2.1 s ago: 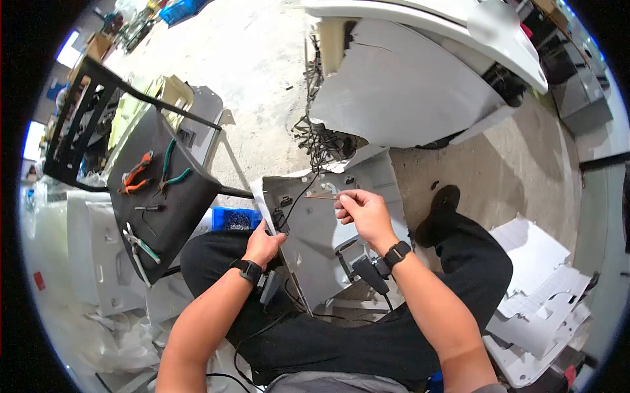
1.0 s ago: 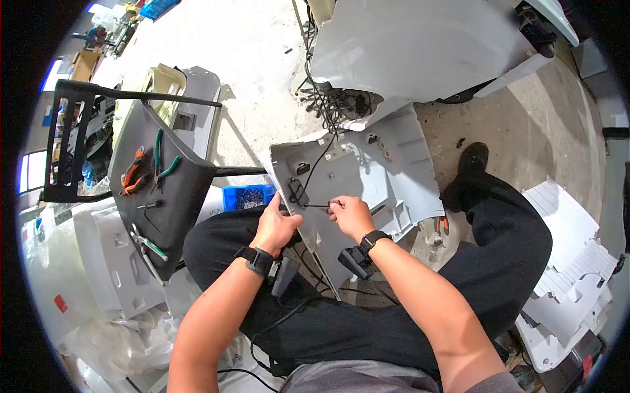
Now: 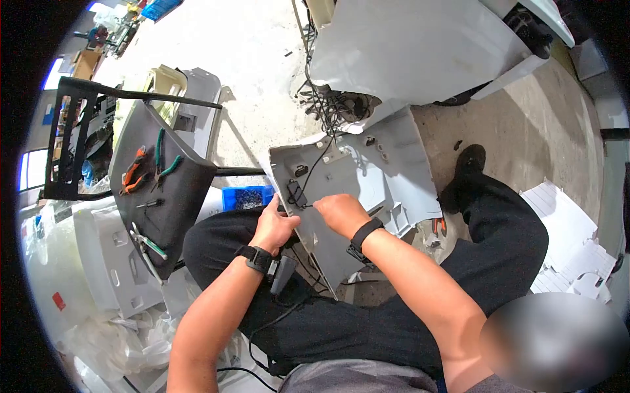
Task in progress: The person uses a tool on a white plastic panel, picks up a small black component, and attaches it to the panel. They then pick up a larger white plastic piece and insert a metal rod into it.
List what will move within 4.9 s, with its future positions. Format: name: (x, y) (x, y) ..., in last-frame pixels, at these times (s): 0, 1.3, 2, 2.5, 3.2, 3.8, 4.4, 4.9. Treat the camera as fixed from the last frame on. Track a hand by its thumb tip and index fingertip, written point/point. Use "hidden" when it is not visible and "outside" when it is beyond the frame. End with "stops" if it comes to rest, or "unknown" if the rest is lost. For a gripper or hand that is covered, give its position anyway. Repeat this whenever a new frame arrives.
white-grey plastic panel: (349, 189) (327, 201) (328, 203) (328, 187) (328, 201) (350, 200) (330, 200) (361, 193)
copper-colored hex key: (310, 205) (153, 188) (157, 202) stops
black hex key: (152, 219) (152, 219) (152, 219) (152, 219) (152, 219) (154, 228) (283, 141) (348, 181)
green-handled cutting pliers: (163, 167) (163, 167) (163, 166) (159, 149) stops
left hand: (294, 219)/(285, 192) (298, 200)/(290, 195) (292, 199)/(292, 196) (299, 196)/(298, 191) (294, 194)/(297, 194) (317, 195)/(313, 189) (302, 217)/(281, 199) (303, 210)/(284, 187)
right hand: (324, 210)/(324, 212) (155, 186)/(152, 181) (165, 176)/(162, 169) (159, 162)/(161, 158) (145, 208)/(145, 204) (159, 223)/(155, 219) (273, 151)/(276, 153) (350, 172)/(345, 174)

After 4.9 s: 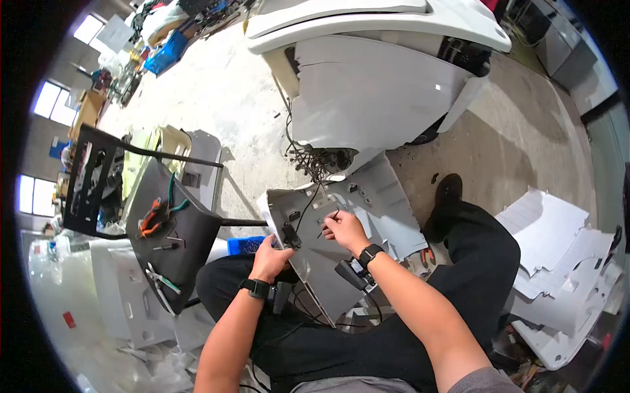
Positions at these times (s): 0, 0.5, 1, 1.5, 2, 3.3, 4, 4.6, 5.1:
white-grey plastic panel: (340, 234) (347, 224) (353, 217) (352, 212) (350, 215) stops
left hand: (292, 251)/(277, 234) (294, 243)/(276, 226) (310, 223)/(283, 211) (307, 229)/(286, 209) (307, 229)/(285, 210) (306, 231)/(283, 211) stops
right hand: (328, 217)/(324, 220) (336, 219)/(335, 217) (340, 213)/(336, 213) (331, 214)/(329, 212) (329, 216)/(328, 213) (326, 219)/(324, 217) (334, 230)/(332, 231) (330, 225)/(328, 224) (327, 226)/(327, 227)

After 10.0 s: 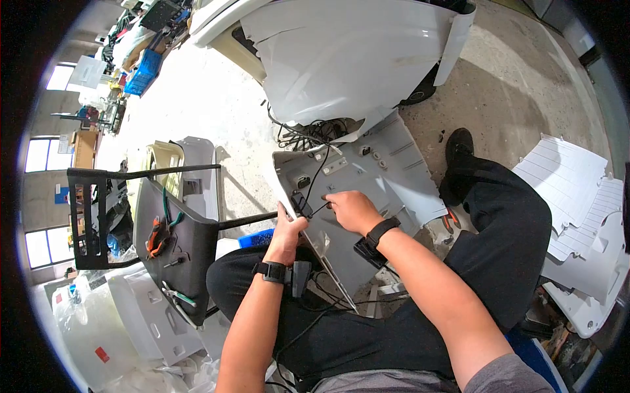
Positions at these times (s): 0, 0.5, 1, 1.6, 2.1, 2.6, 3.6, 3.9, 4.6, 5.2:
right hand: (332, 203)/(331, 202) (336, 204)/(337, 204) (332, 202)/(329, 200) (335, 204)/(333, 201) (335, 203)/(334, 203) (327, 203)/(325, 200) (310, 215)/(320, 215) (313, 216)/(319, 216) (311, 215)/(321, 216) (321, 218)/(318, 215)

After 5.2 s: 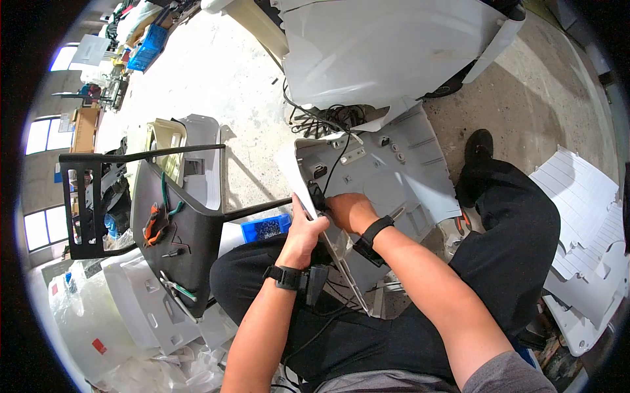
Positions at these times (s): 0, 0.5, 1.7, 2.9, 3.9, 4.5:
white-grey plastic panel: (370, 194) (371, 194) (339, 204) (358, 204) (373, 193) (370, 189)
left hand: (325, 220)/(297, 191) (325, 220)/(299, 191) (338, 212)/(295, 193) (333, 204)/(305, 188) (329, 211)/(301, 189) (328, 212)/(306, 186)
right hand: (336, 213)/(333, 209) (331, 211)/(334, 208) (315, 165)/(324, 163) (399, 160)/(387, 164) (339, 154)/(334, 162) (332, 157)/(329, 163)

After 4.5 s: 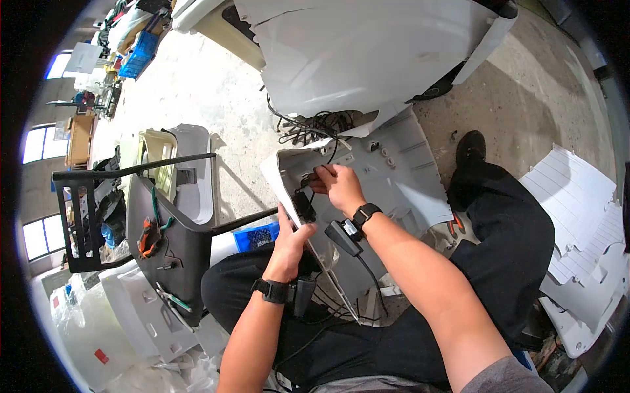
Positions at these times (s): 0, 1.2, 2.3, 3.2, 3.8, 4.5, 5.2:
right hand: (316, 169)/(314, 175) (309, 183)/(310, 180) (315, 180)/(312, 172) (314, 183)/(312, 182) (314, 184)/(308, 180) (312, 170)/(314, 184) (304, 182)/(315, 194)

